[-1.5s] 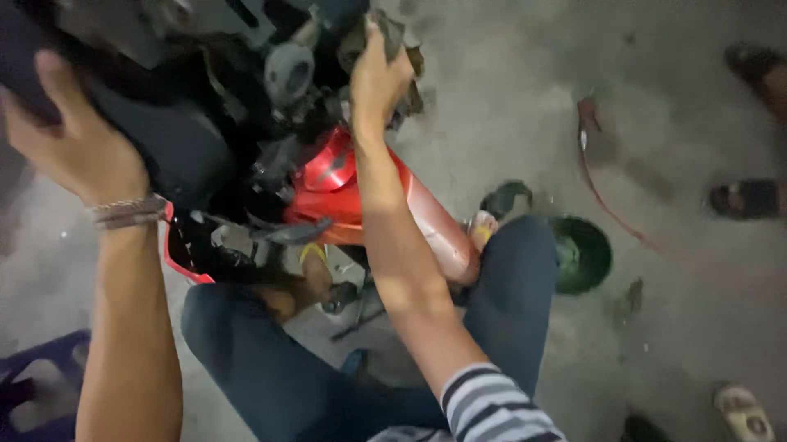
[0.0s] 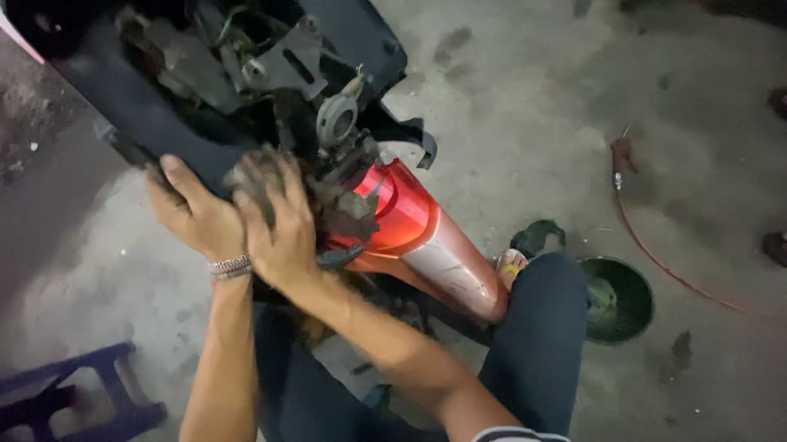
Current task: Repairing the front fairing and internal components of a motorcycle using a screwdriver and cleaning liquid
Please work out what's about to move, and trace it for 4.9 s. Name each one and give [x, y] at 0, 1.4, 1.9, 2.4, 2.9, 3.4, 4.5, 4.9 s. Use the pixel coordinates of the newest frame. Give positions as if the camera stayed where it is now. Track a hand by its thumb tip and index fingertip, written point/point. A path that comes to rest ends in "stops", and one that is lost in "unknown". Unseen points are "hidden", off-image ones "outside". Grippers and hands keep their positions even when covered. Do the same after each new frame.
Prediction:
dirty grey-brown rag: [285, 190] [298, 302] [261, 360] [213, 306] [199, 256] [226, 248] stops
small thin cleaning brush: hidden hidden [191, 326] [304, 212] [299, 188] [279, 167] [269, 169] [268, 164]
left hand: [168, 163]/[169, 155] [256, 312]/[277, 272] [222, 341]/[261, 300] [187, 254]/[97, 231] [128, 182]/[143, 218] [154, 171]/[171, 205] [156, 170]/[178, 195] [157, 169]/[177, 188]
right hand: [233, 192]/[241, 158] [290, 301]/[299, 266] [266, 400]/[252, 342] [349, 244]/[336, 224] [323, 212]/[308, 196] [304, 202]/[289, 181] [293, 194]/[280, 184] [291, 187]/[278, 174]

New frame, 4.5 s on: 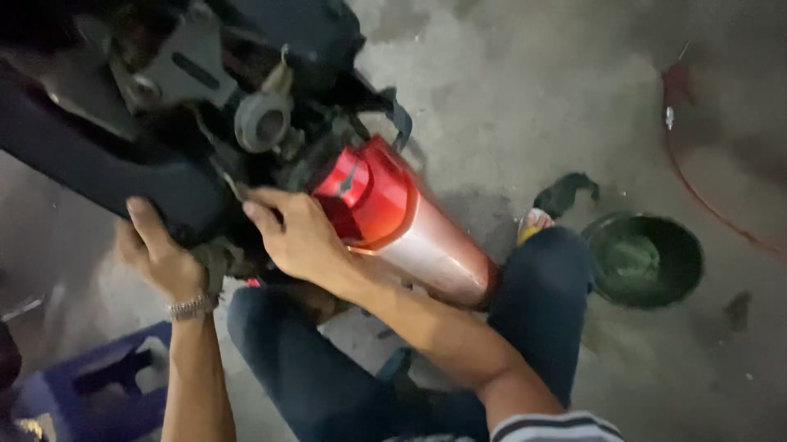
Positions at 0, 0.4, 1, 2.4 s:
small thin cleaning brush: [234, 184] [232, 180] [251, 164] [222, 167]
right hand: [260, 207]/[252, 196] [258, 200]/[248, 186] [259, 186]/[250, 178] [240, 190]/[230, 174]

